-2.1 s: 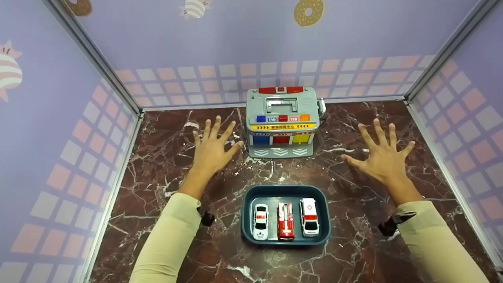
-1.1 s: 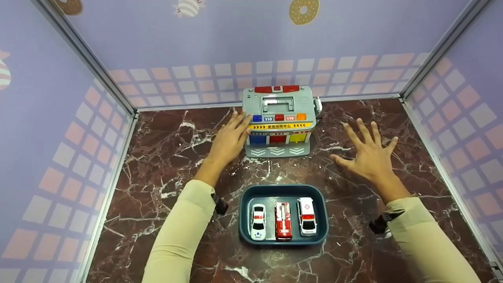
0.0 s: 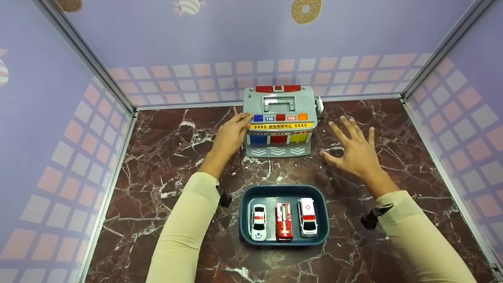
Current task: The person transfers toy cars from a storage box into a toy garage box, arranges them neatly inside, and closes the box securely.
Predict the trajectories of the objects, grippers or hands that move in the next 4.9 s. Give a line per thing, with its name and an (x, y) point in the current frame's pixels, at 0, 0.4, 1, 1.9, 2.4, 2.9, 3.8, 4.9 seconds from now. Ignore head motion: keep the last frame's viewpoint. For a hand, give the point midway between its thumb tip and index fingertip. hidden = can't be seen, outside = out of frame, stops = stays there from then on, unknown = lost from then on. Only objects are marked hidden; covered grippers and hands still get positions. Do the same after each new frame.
right hand: (323, 135) (317, 131) (305, 129) (306, 125) (310, 126) (310, 127) (300, 128) (303, 155)

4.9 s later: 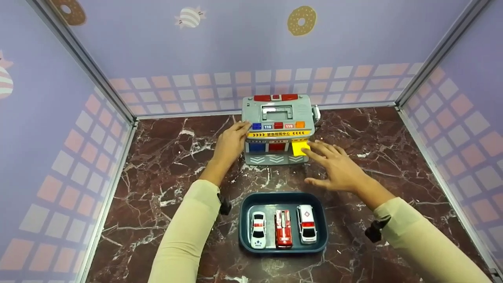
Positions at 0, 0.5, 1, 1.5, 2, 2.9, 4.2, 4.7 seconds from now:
white toy ambulance: (307, 224) (307, 224) (307, 224) (307, 224) (307, 224) (306, 224) (315, 199) (322, 183)
right hand: (301, 162) (298, 186) (295, 206) (296, 219) (296, 224) (297, 224) (302, 200) (312, 184)

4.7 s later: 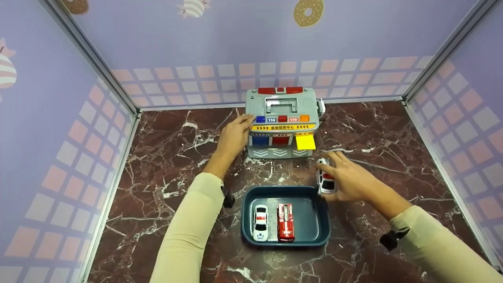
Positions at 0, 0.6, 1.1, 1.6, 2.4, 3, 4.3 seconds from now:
white toy ambulance: (325, 177) (325, 172) (314, 172) (306, 169) (303, 165) (302, 163) (302, 156)
right hand: (315, 178) (316, 172) (306, 172) (297, 169) (295, 163) (296, 163) (299, 159)

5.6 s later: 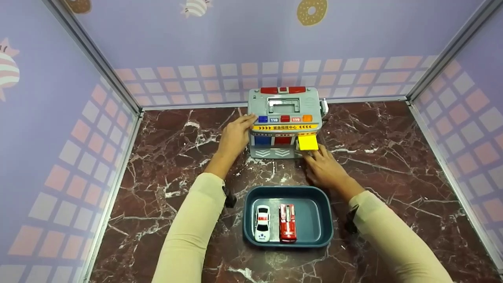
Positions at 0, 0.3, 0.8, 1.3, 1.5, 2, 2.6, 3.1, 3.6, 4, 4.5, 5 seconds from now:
right hand: (300, 156) (302, 156) (302, 155) (305, 156) (306, 156) (314, 152) (313, 140) (304, 136) (301, 135) stops

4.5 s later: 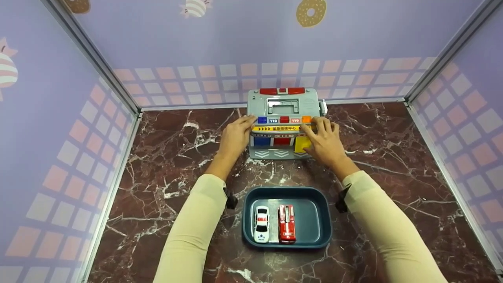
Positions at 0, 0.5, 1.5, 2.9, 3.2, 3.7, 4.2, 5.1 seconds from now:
right hand: (299, 134) (299, 132) (299, 131) (300, 128) (299, 128) (299, 127) (299, 133) (289, 131)

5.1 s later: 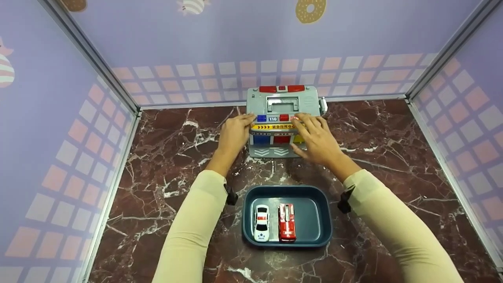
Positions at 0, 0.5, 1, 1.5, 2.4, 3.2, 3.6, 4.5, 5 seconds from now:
right hand: (289, 129) (278, 130) (278, 130) (278, 129) (284, 131) (278, 144) (278, 158) (274, 192) (275, 207)

